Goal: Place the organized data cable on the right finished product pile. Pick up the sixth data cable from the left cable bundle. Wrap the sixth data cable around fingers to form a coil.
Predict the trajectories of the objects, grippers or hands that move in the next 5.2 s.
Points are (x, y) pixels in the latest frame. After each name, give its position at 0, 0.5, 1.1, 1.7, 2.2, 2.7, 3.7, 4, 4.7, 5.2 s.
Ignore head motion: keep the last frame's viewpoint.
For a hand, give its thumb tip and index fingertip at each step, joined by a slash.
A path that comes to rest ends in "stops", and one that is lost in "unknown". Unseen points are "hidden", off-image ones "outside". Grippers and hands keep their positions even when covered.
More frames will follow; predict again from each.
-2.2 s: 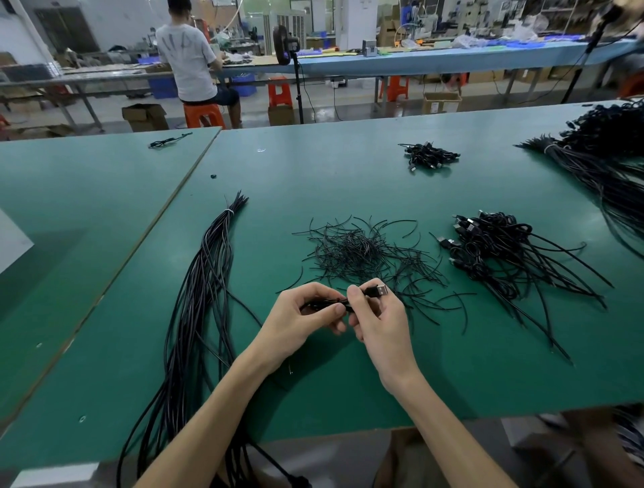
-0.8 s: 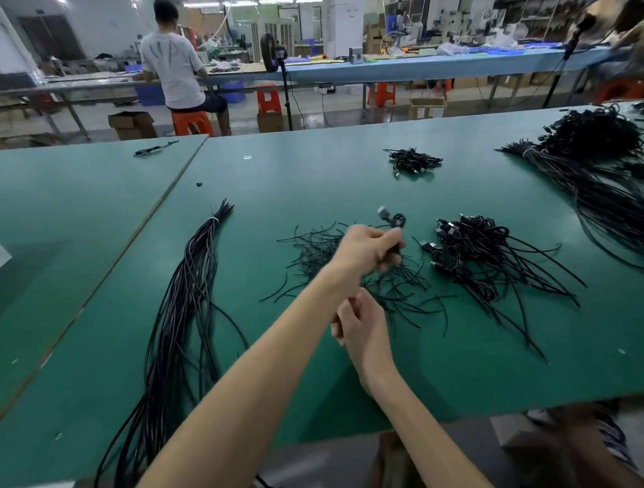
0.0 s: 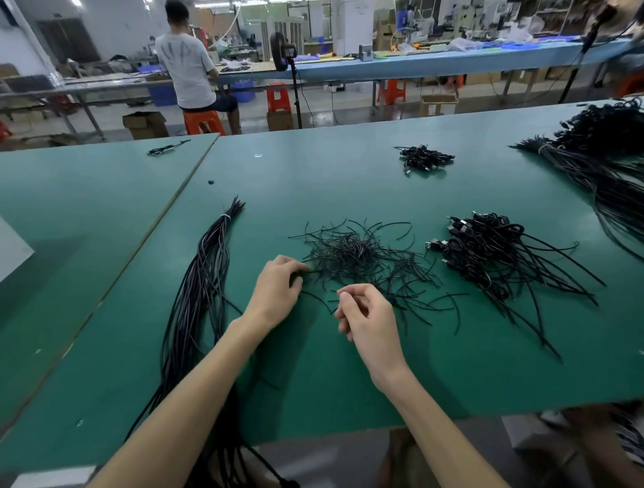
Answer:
black USB data cable: hidden (253, 341) (253, 341) (233, 344) (352, 296) (368, 247) (358, 308) (353, 318) (326, 309) (334, 314)
left hand: (298, 279)/(305, 270) (218, 277)/(209, 274) (195, 282)/(200, 269) (216, 271)/(216, 262) (216, 270)/(215, 261) (264, 282)/(264, 288) (257, 259)/(257, 272) (253, 257)/(260, 263) (262, 262)/(280, 253) (311, 247)/(329, 233)
right hand: (344, 295)/(339, 298) (342, 297)/(337, 300) (269, 312)/(271, 310) (233, 341)/(239, 344) (339, 288)/(343, 299) (392, 245)/(394, 245) (382, 286)/(386, 297) (373, 293)/(372, 300) (375, 296)/(394, 268) (339, 315)/(333, 315)

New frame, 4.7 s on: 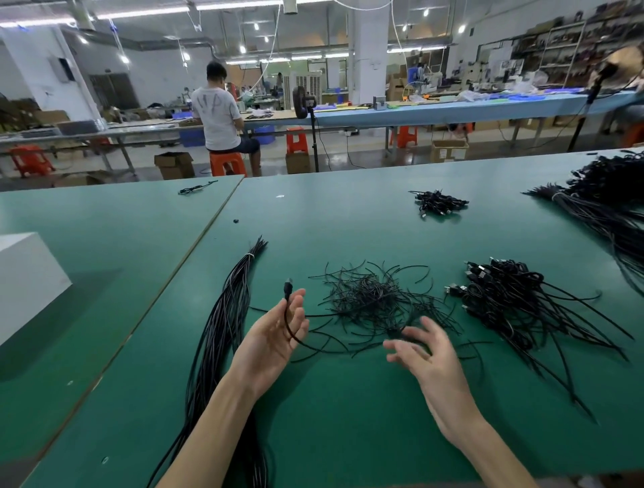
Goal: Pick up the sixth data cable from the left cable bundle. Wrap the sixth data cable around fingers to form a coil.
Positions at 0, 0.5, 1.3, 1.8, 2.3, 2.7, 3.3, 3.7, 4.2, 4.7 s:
black USB data cable: (347, 351) (357, 358) (358, 357) (375, 363) (361, 343) (364, 345) (343, 365) (370, 368) (345, 343) (349, 349)
left hand: (287, 303)/(305, 294) (338, 292)/(355, 278) (319, 292)/(359, 298) (366, 366)/(348, 395) (365, 358)/(369, 337) (364, 333)/(379, 319) (338, 299)/(333, 337) (359, 364)/(350, 372) (354, 354)/(365, 324) (340, 316)/(370, 321)
right hand: (397, 341)/(415, 313) (364, 360)/(356, 358) (366, 360)/(365, 374) (361, 366)/(367, 380) (375, 352)/(370, 360) (369, 358)/(358, 354) (355, 369)/(364, 385) (372, 373)/(368, 368) (373, 354)/(364, 362) (359, 368)/(351, 361)

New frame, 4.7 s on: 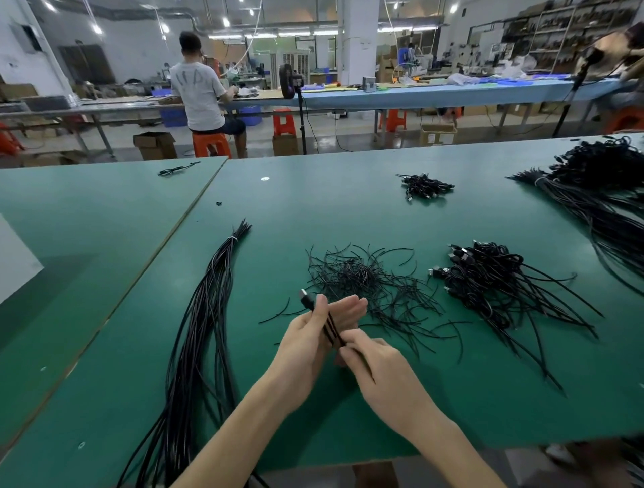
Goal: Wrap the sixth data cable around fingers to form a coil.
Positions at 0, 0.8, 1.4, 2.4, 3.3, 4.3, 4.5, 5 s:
black USB data cable: (332, 330) (340, 334) (334, 326) (331, 330) (336, 334) (348, 347) stops
left hand: (323, 298)/(353, 302) (345, 333)/(323, 361) (340, 319)/(346, 303) (325, 292)/(329, 315) (338, 298)/(329, 337) (342, 303)/(333, 345) (340, 303)/(331, 344) (336, 304)/(333, 343)
right hand: (342, 349)/(333, 342) (360, 363)/(350, 340) (348, 346)/(342, 331) (345, 338)/(357, 321) (339, 355)/(341, 309) stops

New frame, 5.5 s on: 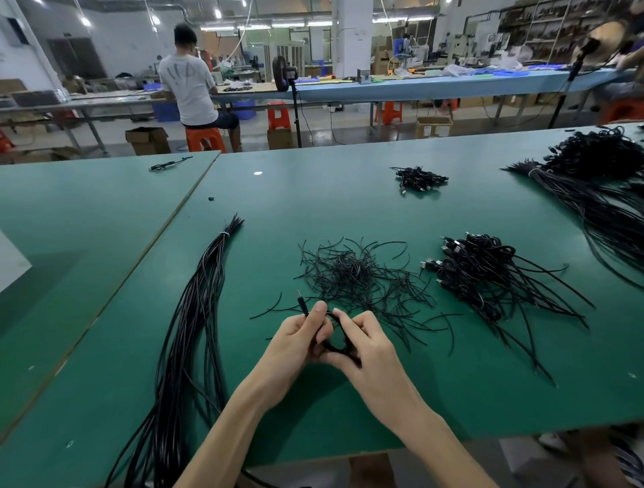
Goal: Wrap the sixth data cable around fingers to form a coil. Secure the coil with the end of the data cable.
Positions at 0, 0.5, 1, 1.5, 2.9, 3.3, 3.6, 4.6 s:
left hand: (324, 298)/(314, 339) (335, 316)/(342, 337) (333, 320)/(332, 323) (332, 321)/(337, 311) (318, 316)/(329, 323) (321, 318)/(333, 323) (322, 319)/(333, 321) (337, 319)/(348, 310)
right hand: (322, 349)/(335, 301) (329, 344)/(340, 301) (330, 335)/(335, 302) (333, 334)/(337, 299) (326, 342)/(333, 344) (325, 349)/(335, 347) (329, 354)/(340, 355) (337, 334)/(336, 359)

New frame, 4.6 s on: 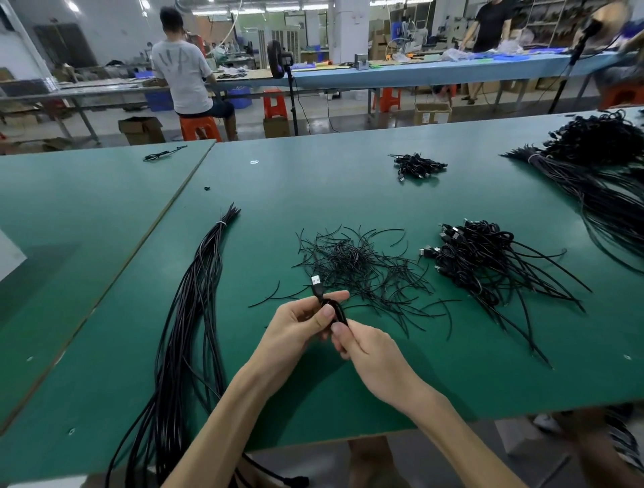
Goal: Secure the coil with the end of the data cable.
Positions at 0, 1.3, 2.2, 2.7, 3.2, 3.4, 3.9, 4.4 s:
black USB data cable: (338, 317) (325, 322) (352, 299) (374, 290) (369, 291) (367, 292) (351, 300) (347, 302)
black twist tie: hidden hidden hidden (341, 303) (329, 301) (347, 304) (349, 310) (348, 315)
left hand: (335, 306)/(346, 297) (322, 309)/(327, 314) (335, 290)/(344, 296) (342, 295)/(339, 297) (322, 286)/(319, 290) (344, 291)/(342, 299) (349, 312)/(351, 303) (350, 318)/(346, 305)
right hand: (336, 321)/(335, 345) (326, 334)/(342, 350) (352, 304)/(352, 335) (373, 294)/(373, 327) (370, 296)/(371, 328) (368, 296)/(366, 328) (356, 304)/(347, 333) (352, 303)/(346, 336)

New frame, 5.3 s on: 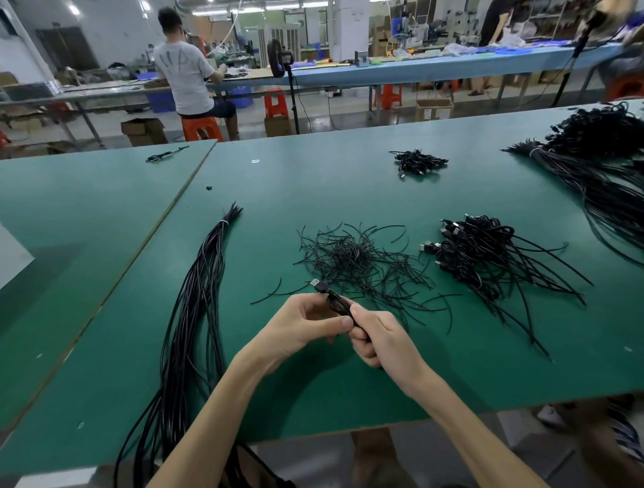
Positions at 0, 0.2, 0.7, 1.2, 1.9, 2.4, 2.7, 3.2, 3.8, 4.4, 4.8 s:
black USB data cable: (344, 309) (344, 306) (350, 301) (352, 301) (348, 299) (356, 294) (358, 300) (345, 301) (349, 313) (349, 305) (356, 298)
black twist tie: (352, 319) (352, 313) (355, 309) (354, 307) (348, 306) (354, 303) (353, 301) (340, 298) (344, 300) (348, 303) (352, 299)
left hand: (352, 320)/(356, 308) (351, 313)/(353, 311) (353, 310)/(357, 316) (349, 304)/(349, 316) (342, 299)/(343, 322) (349, 297)/(347, 317) (349, 291)/(341, 317) (333, 290)/(324, 308) (342, 290)/(335, 303) (341, 295)/(335, 313) (348, 298)/(346, 320)
right hand: (352, 305)/(363, 338) (355, 301)/(361, 336) (360, 297)/(357, 331) (361, 295)/(362, 329) (354, 298)/(351, 328) (355, 300)/(355, 294) (357, 305)/(365, 303) (378, 290)/(348, 302) (329, 327)/(338, 322) (345, 316)/(346, 313) (357, 307)/(354, 298)

